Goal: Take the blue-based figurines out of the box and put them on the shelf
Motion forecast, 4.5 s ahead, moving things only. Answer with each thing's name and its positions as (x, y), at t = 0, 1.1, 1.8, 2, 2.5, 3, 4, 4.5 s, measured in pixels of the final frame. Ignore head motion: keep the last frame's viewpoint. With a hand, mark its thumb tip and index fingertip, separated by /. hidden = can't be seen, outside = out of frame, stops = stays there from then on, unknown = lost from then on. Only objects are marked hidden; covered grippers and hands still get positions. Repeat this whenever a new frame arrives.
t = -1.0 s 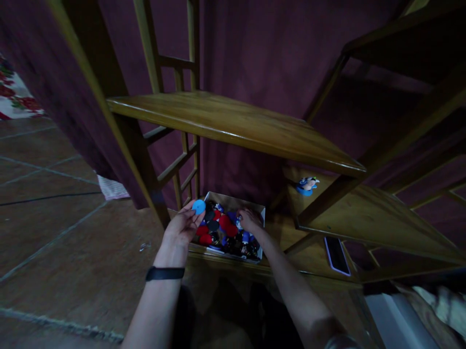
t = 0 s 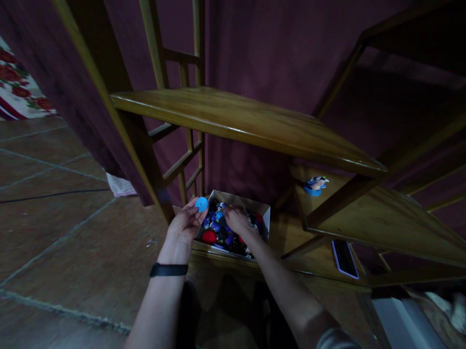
round light-blue base: (202, 204) (234, 215) (246, 219) (246, 220) (246, 221) (247, 225) stops
small blue-and-white figurine: (221, 207) (253, 228) (254, 219) (254, 219) (253, 219) (252, 221) stops
left hand: (200, 209)/(198, 199) (232, 218)/(231, 210) (244, 219)/(241, 216) (247, 220)/(244, 217) (248, 222)/(246, 220) (247, 223)/(244, 223) (247, 223)/(241, 223) (249, 222)/(245, 217)
right hand: (227, 215)/(223, 213) (258, 227)/(256, 221) (257, 220)/(254, 218) (256, 219)/(254, 217) (255, 220)/(252, 218) (253, 224)/(250, 220) (250, 224)/(247, 220) (254, 219)/(251, 219)

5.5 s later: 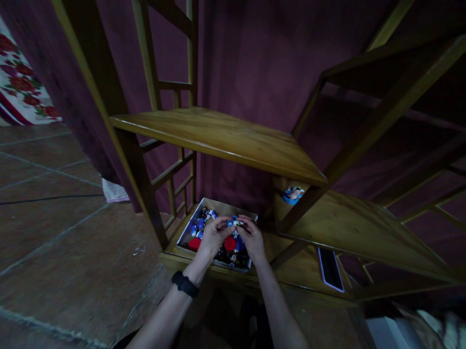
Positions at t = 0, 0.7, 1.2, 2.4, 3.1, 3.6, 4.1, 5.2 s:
round light-blue base: (231, 225) (233, 232) (234, 234) hidden hidden hidden (239, 248) (238, 241)
small blue-and-white figurine: (236, 223) (234, 224) (234, 227) hidden (237, 235) (238, 231) (239, 238) (240, 234)
left hand: (236, 229)/(232, 221) (232, 228)/(230, 225) (233, 231)/(229, 224) (231, 241)/(241, 226) (232, 242)/(237, 232) (238, 239)/(236, 234) (238, 246)/(236, 242) (238, 240)/(234, 234)
right hand: (238, 228)/(237, 221) (239, 227)/(237, 226) (238, 229)/(237, 224) (237, 235)/(238, 225) (235, 241)/(235, 231) (239, 237)/(238, 233) (241, 243)/(240, 241) (241, 238)/(240, 231)

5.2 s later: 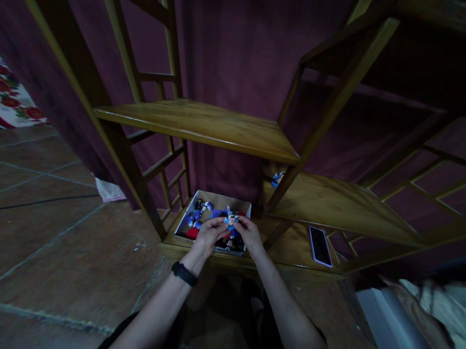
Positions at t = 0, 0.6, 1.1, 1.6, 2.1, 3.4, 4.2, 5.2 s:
round light-blue base: (231, 227) (228, 224) (225, 223) (231, 241) (236, 255) (231, 240) hidden hidden
small blue-and-white figurine: (232, 220) (232, 222) (231, 224) (236, 233) (239, 245) (231, 232) (230, 231) hidden
left hand: (230, 225)/(227, 220) (226, 224)/(223, 218) (226, 224)/(223, 220) (232, 236)/(230, 232) (237, 252)/(236, 246) (233, 236)/(230, 234) unknown
right hand: (234, 224)/(233, 218) (230, 227)/(231, 221) (229, 228)/(229, 222) (233, 238)/(231, 232) (239, 250)/(239, 242) (235, 235)/(235, 232) (235, 234)/(235, 232) (234, 241)/(232, 234)

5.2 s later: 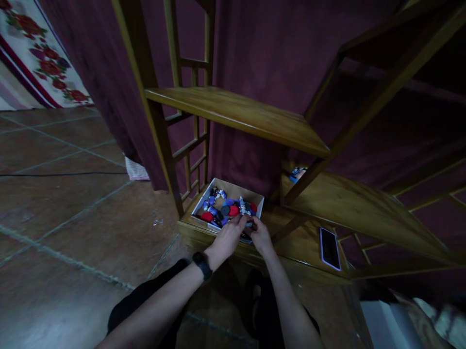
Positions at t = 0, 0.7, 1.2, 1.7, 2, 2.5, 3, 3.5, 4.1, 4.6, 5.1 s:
round light-blue base: hidden hidden hidden (240, 229) (247, 238) (255, 278) (287, 294) (320, 271) (308, 269) (310, 268) (305, 274)
small blue-and-white figurine: hidden hidden hidden (245, 225) (247, 229) (254, 266) (287, 280) (321, 255) (311, 254) (316, 260) (307, 256)
left hand: (238, 232)/(250, 217) (242, 234)/(253, 226) (245, 235)/(255, 228) (244, 236)/(243, 226) (246, 236)/(244, 231) (249, 276)/(248, 266) (282, 289)/(277, 275) (308, 262)/(303, 253) (304, 262)/(295, 247) (312, 271)/(301, 250) (300, 263)/(292, 251)
right hand: (245, 229)/(244, 222) (246, 231)/(245, 222) (248, 233)/(246, 223) (249, 230)/(249, 223) (251, 233)/(251, 226) (265, 271)/(259, 264) (302, 291)/(291, 279) (347, 271)/(329, 259) (326, 270)/(316, 259) (331, 272)/(318, 261) (329, 269)/(313, 263)

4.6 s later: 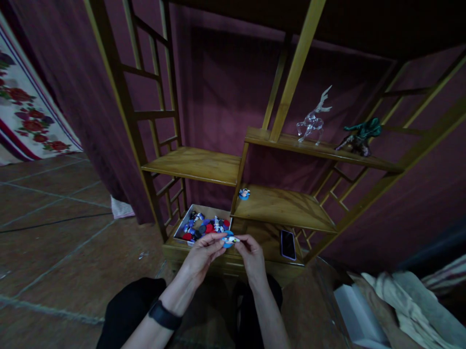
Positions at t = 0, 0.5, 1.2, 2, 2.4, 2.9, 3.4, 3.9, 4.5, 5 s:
round light-blue base: (228, 242) (229, 248) (230, 247) (230, 247) (233, 247) (236, 247) (233, 243) (229, 242) (230, 247) (233, 248)
left hand: (225, 242)/(225, 235) (226, 243)/(225, 238) (232, 245)/(230, 237) (231, 240)/(231, 234) (228, 244)/(229, 240) (233, 247)/(230, 238) (234, 246)/(231, 235) (234, 249)/(231, 233) (231, 248)/(229, 236) (230, 246)/(230, 240)

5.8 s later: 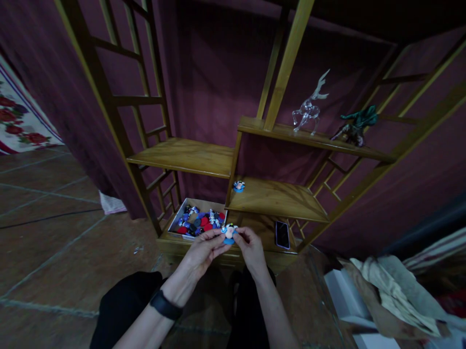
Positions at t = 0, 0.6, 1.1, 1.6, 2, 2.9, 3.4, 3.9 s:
round light-blue base: (229, 241) (235, 230) (241, 221) (238, 219) (245, 198) (239, 201) stops
small blue-and-white figurine: (229, 232) (240, 226) (247, 215) (243, 214) (249, 194) (241, 197) stops
left hand: (226, 237)/(226, 233) (238, 234)/(233, 223) (242, 229)/(238, 214) (240, 226)/(236, 209) (232, 231)/(231, 219) (219, 239)/(219, 229) (218, 242)/(219, 235) (213, 246)/(216, 239)
right hand: (235, 236)/(234, 234) (242, 229)/(241, 224) (250, 219)/(247, 218) (246, 217)/(245, 213) (249, 196)/(249, 192) (240, 205)/(241, 192) stops

